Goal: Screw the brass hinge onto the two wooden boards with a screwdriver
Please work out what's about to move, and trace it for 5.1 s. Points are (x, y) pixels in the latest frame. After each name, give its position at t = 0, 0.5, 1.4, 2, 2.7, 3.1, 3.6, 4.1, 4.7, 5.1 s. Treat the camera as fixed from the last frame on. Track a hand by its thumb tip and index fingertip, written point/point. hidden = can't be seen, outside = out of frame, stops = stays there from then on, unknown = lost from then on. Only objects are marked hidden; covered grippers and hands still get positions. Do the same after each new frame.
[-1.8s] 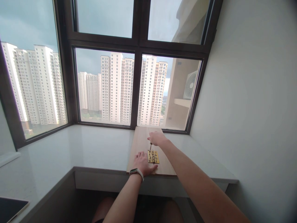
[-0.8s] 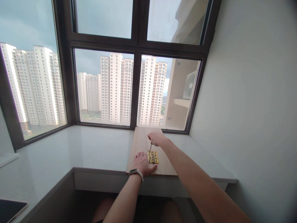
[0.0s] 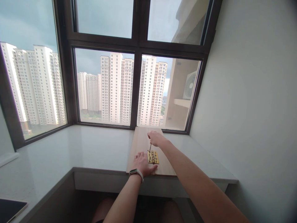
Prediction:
yellow and black screwdriver: (151, 142) (151, 143) (151, 143) (150, 142) (151, 143) (151, 143) (149, 143) (149, 139) (157, 138) (158, 142)
right hand: (152, 143)/(150, 139) (150, 141)/(151, 139) (151, 142)/(149, 138) (150, 140)/(149, 138) (150, 140)/(150, 137) (147, 142)/(150, 138) (150, 141)/(148, 138) (149, 137)/(148, 135) (158, 136)/(157, 135) (159, 140)/(159, 138)

